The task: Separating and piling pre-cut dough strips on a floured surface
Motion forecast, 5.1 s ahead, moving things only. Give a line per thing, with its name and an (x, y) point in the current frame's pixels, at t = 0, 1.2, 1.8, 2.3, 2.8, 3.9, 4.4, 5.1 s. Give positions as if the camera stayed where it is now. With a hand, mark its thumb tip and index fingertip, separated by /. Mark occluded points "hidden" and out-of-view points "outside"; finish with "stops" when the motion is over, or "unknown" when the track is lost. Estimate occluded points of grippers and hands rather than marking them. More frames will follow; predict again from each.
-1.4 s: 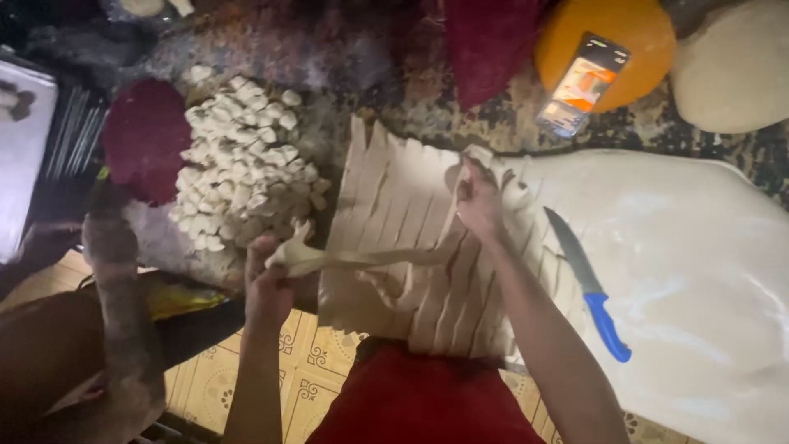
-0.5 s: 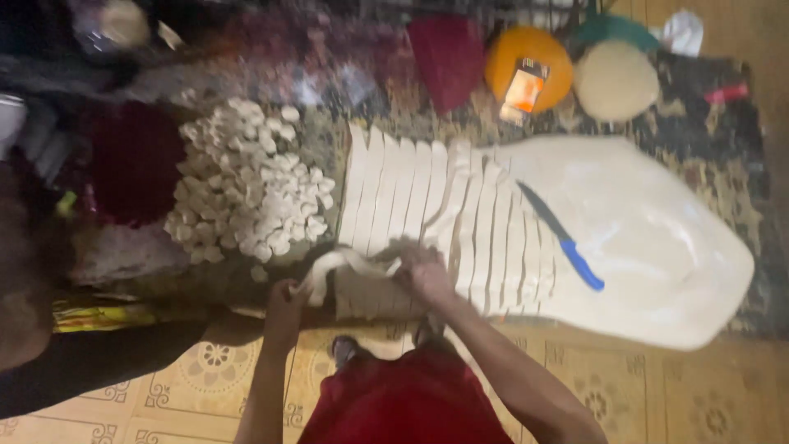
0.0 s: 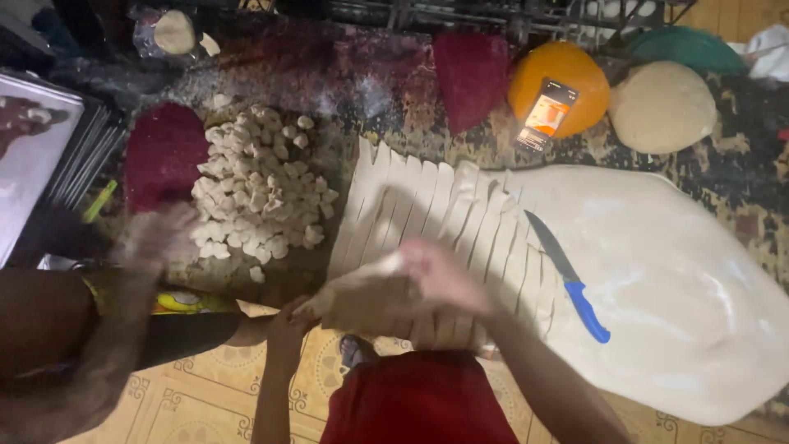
long white dough strip: (376, 269) (397, 242) (401, 239) (405, 246) (402, 246) (362, 290) (395, 257) (402, 243)
left hand: (311, 308)/(305, 295) (290, 286)/(265, 272) (297, 300)/(304, 315) (307, 322)/(308, 313) (296, 308)/(305, 328) (252, 297)/(258, 305) (315, 316)/(320, 322) (303, 305)/(311, 318)
right hand: (411, 277)/(395, 257) (313, 307)/(306, 276) (315, 331)/(324, 326) (320, 332)/(311, 309) (321, 337)/(317, 325) (296, 337)/(302, 329) (318, 324)/(330, 316) (305, 327)/(306, 318)

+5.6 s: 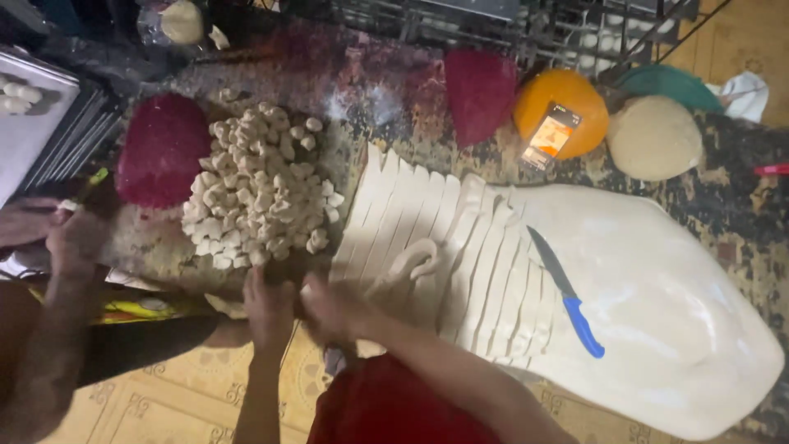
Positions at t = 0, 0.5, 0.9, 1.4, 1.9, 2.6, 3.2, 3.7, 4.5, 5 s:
long white dough strip: (419, 250) (421, 246) (419, 254) (419, 249) (414, 264) (413, 255) (412, 252) (411, 260) (406, 267) (402, 265)
left hand: (290, 283)/(273, 268) (324, 313)/(325, 316) (295, 290)/(301, 313) (321, 300)/(323, 314) (307, 270)/(286, 259) (308, 266)/(291, 264) (318, 283)/(318, 304) (336, 296)/(335, 299) (343, 295)/(333, 303) (325, 248)/(308, 239)
right hand: (308, 304)/(314, 311) (331, 335)/(328, 311) (328, 334)/(329, 336) (330, 327)/(328, 307) (330, 313)/(327, 294) (337, 326)/(332, 305) (344, 327)/(343, 317) (351, 318)/(339, 289) (357, 304)/(346, 292) (335, 309)/(332, 293)

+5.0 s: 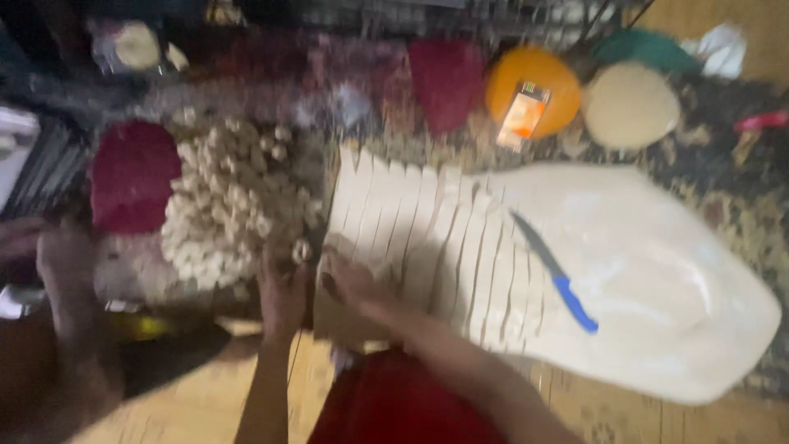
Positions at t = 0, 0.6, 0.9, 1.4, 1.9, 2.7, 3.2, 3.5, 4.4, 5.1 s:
long white dough strip: (385, 269) (386, 275) (389, 264) (383, 273) (384, 286) hidden hidden hidden hidden hidden
left hand: (301, 262)/(283, 254) (322, 283)/(324, 299) (300, 271)/(312, 263) (331, 286)/(324, 297) (323, 305)/(313, 302) (329, 296)/(329, 292) (316, 267)/(319, 288) (336, 297)/(325, 285) (322, 283)/(311, 274) (309, 247)/(295, 252)
right hand: (322, 320)/(317, 305) (320, 330)/(318, 309) (316, 289)/(318, 283) (347, 320)/(355, 317) (323, 323)/(317, 303) (311, 291)/(311, 282) (336, 340)/(338, 325) (324, 290)/(324, 294) (324, 309)/(327, 269) (309, 320)/(314, 307)

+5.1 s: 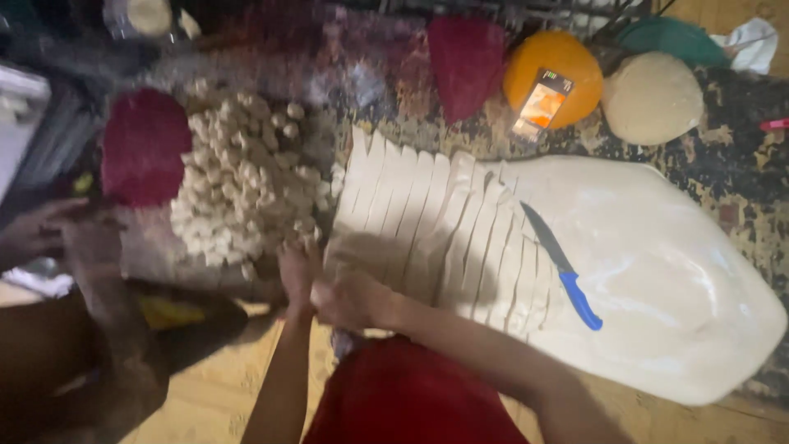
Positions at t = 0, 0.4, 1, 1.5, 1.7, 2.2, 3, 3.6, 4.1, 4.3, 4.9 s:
left hand: (318, 241)/(303, 245) (340, 295)/(333, 295) (315, 253)/(303, 246) (341, 280)/(334, 291) (318, 251)/(313, 259) (364, 301)/(369, 297) (365, 300)/(365, 308) (241, 258)/(227, 255) (364, 322)/(362, 323) (419, 304)/(411, 309) (471, 176)/(469, 152)
right hand: (315, 314)/(321, 301) (345, 312)/(340, 275) (326, 264)/(334, 272) (348, 299)/(357, 298) (330, 311)/(341, 306) (362, 315)/(348, 290) (372, 332)/(373, 306) (241, 366)/(250, 354) (348, 302)/(363, 309) (465, 265)/(468, 251) (478, 184)/(479, 168)

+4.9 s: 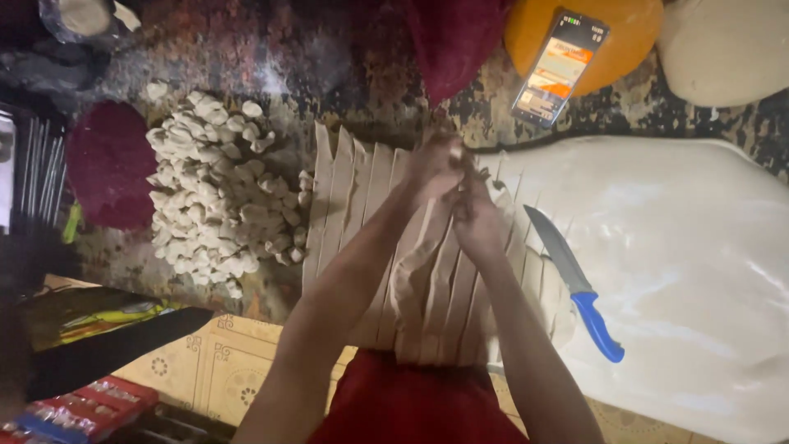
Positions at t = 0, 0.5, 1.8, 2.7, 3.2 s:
long white dough strip: (420, 250) (394, 274) (291, 366) (399, 267) (404, 262)
left hand: (463, 171)/(460, 139) (369, 274)/(364, 258) (257, 322)/(260, 308) (283, 330)/(296, 339) (286, 297)/(293, 311)
right hand: (458, 201)/(460, 178) (444, 196)/(440, 175) (269, 443)/(258, 431) (274, 380)/(272, 341) (284, 352)/(294, 349)

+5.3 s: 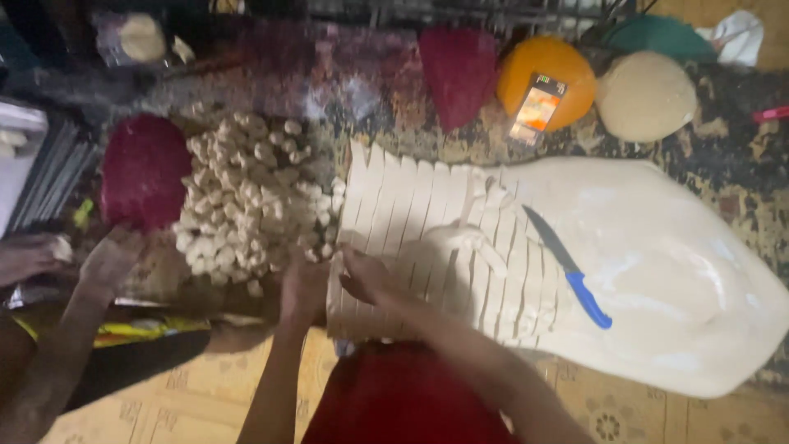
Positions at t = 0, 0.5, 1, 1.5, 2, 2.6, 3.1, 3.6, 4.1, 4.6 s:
long white dough strip: (451, 234) (449, 226) (451, 226) (451, 224) (452, 221) (458, 228) (450, 236) (436, 251) stops
left hand: (334, 266)/(304, 241) (332, 266)/(326, 284) (355, 285)/(347, 284) (321, 236)/(308, 248) (351, 273)/(345, 286) (351, 279)/(349, 260) (330, 239)/(323, 252) (363, 276)/(348, 255) (370, 271)/(347, 249) (366, 267)/(344, 245)
right hand: (338, 258)/(336, 266) (332, 297)/(346, 305) (348, 287)/(343, 270) (348, 313)/(344, 294) (347, 294)/(358, 285) (356, 284)/(356, 270) (340, 319)/(339, 308) (449, 320)/(434, 289) (548, 153)/(541, 127) (555, 167)/(554, 138)

